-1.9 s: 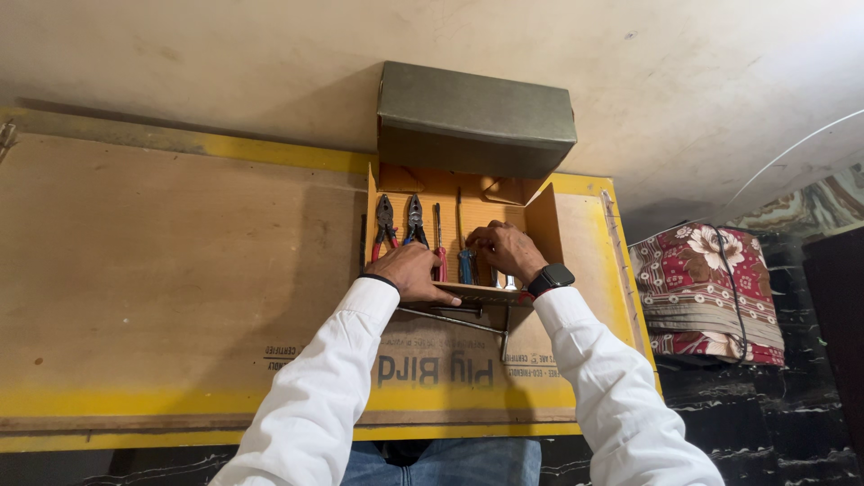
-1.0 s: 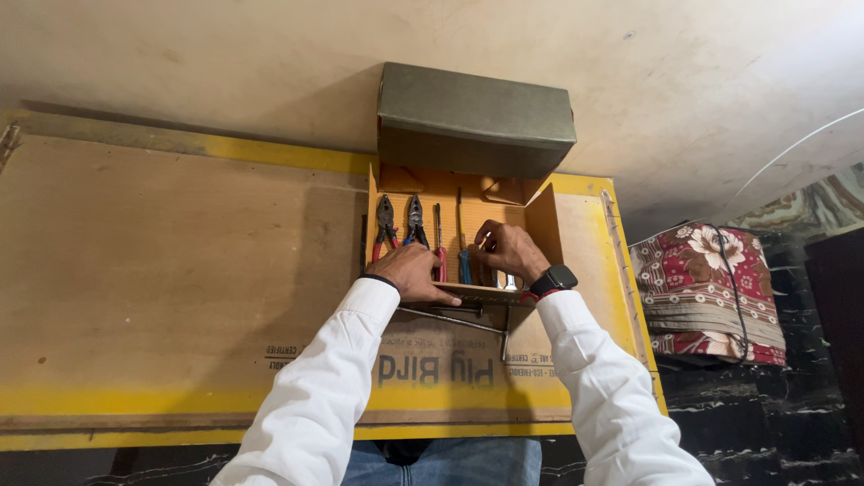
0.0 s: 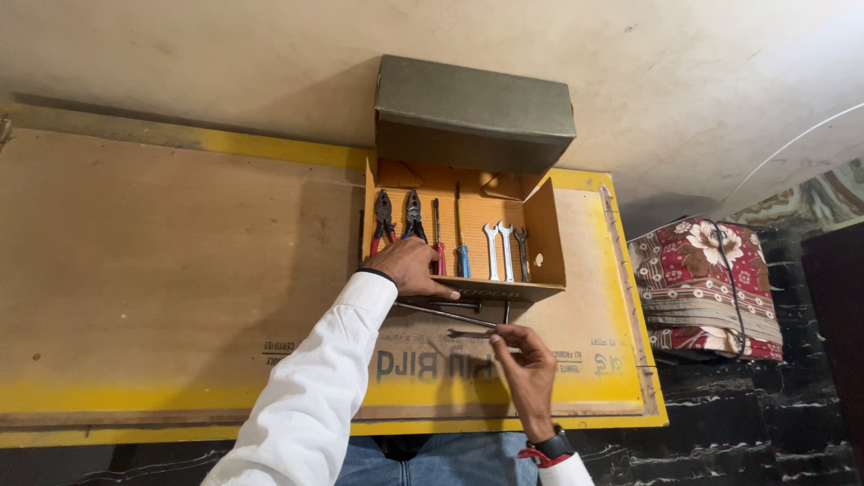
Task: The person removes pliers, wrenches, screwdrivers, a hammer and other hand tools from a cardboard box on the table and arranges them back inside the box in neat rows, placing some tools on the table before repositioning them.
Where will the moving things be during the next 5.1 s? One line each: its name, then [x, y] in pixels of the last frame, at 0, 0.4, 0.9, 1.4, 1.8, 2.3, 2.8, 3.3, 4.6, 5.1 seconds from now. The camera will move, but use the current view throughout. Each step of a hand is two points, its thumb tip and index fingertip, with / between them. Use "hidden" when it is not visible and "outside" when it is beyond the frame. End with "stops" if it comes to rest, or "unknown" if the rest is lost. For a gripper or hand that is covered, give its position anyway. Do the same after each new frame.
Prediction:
small steel wrench: [473, 333] [444, 343] [441, 339] [434, 333] stops
medium shiny open-end wrench: [491, 251] [491, 251] [491, 251] [491, 251] [491, 251] [489, 246] [492, 243] [515, 223] [431, 326] [442, 327]
right hand: [494, 340]/[497, 328] [467, 352]/[471, 332] [445, 368]/[442, 342] [473, 338]/[467, 324] [503, 244]/[504, 227] [487, 248]/[489, 226] [482, 242]/[495, 222] [507, 227]/[524, 197] [451, 344]/[443, 323] [441, 368]/[444, 334]

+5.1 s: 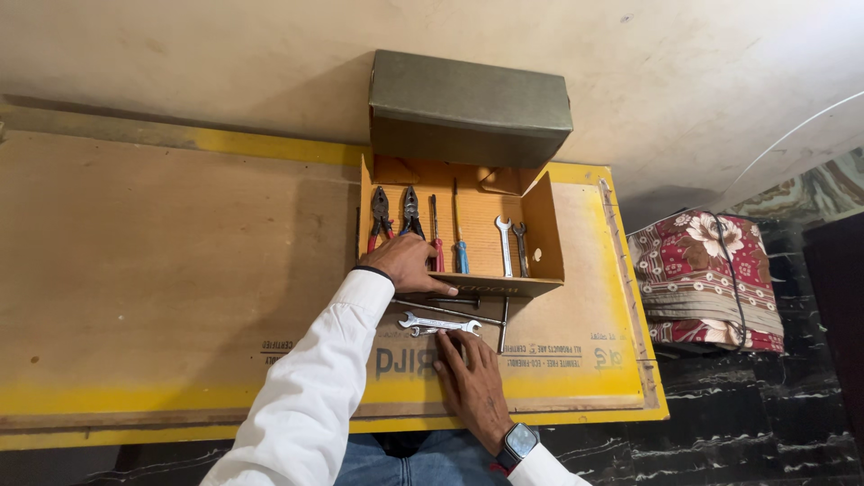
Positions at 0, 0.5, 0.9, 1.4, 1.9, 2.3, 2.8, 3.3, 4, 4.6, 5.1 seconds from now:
large shiny open-end wrench: [505, 247] [505, 247] [505, 247] [505, 247] [505, 247] [505, 247] [502, 238] [502, 240] [505, 220] [454, 340] [421, 343]
right hand: [440, 365]/[443, 330] [440, 365]/[446, 331] [439, 367]/[442, 334] [434, 371]/[440, 335] [435, 370]/[441, 333] [494, 300]/[493, 288] [491, 247]/[498, 225] [488, 255]/[503, 226] [500, 224]/[520, 191] [455, 349]/[448, 335] [429, 354]/[420, 337]

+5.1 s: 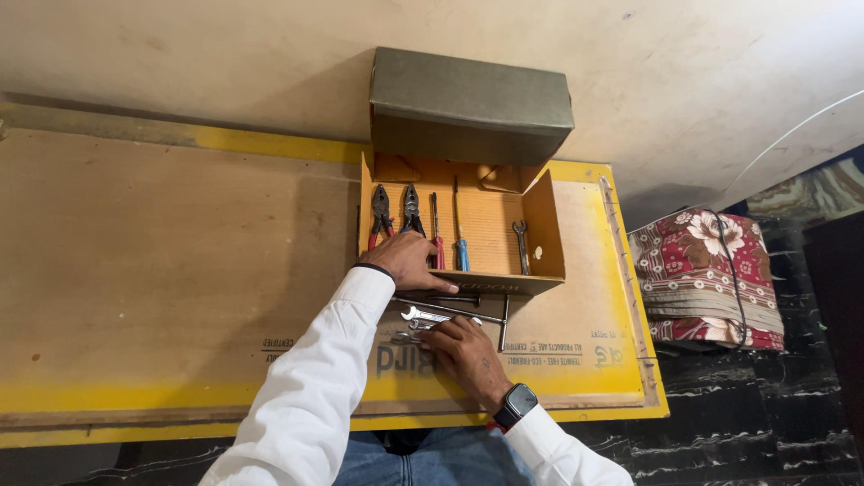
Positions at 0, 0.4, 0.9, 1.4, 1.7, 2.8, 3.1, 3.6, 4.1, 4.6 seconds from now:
dark steel open-end wrench: [521, 248] [521, 248] [521, 248] [521, 248] [516, 236] [513, 235] [506, 237] [513, 210] [491, 299] [433, 332]
right hand: [430, 351]/[421, 334] [436, 347]/[432, 334] [440, 352]/[434, 339] [506, 249]/[505, 239] [507, 246]/[514, 222] [509, 241]/[516, 222] [504, 249]/[509, 220] [511, 213]/[515, 201] [494, 310]/[493, 293] [440, 352]/[435, 332]

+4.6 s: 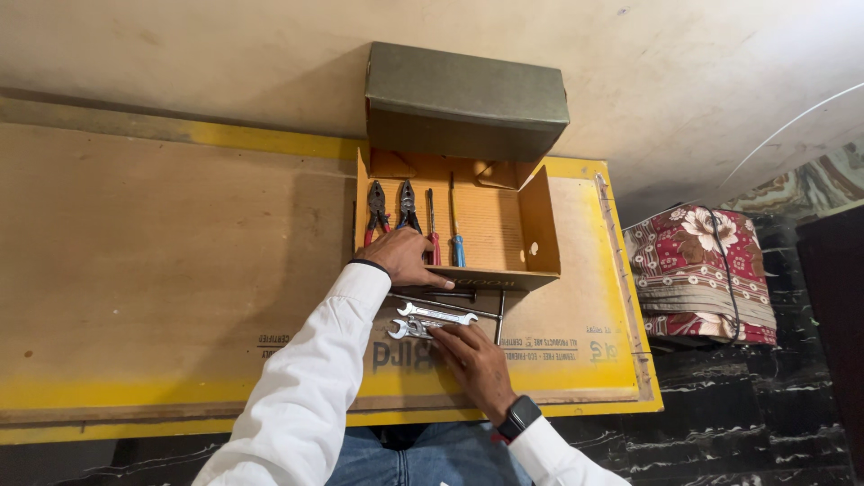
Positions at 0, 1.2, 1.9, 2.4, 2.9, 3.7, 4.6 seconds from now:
blue-handled screwdriver: [455, 223] [455, 223] [453, 223] [450, 211] [485, 238] [454, 312] [449, 303]
right hand: [438, 349]/[433, 329] [478, 243]/[481, 237] [452, 253]/[466, 242] [464, 230]/[478, 224] [514, 263]/[514, 252] [469, 327]/[466, 307] [480, 259]/[481, 249]

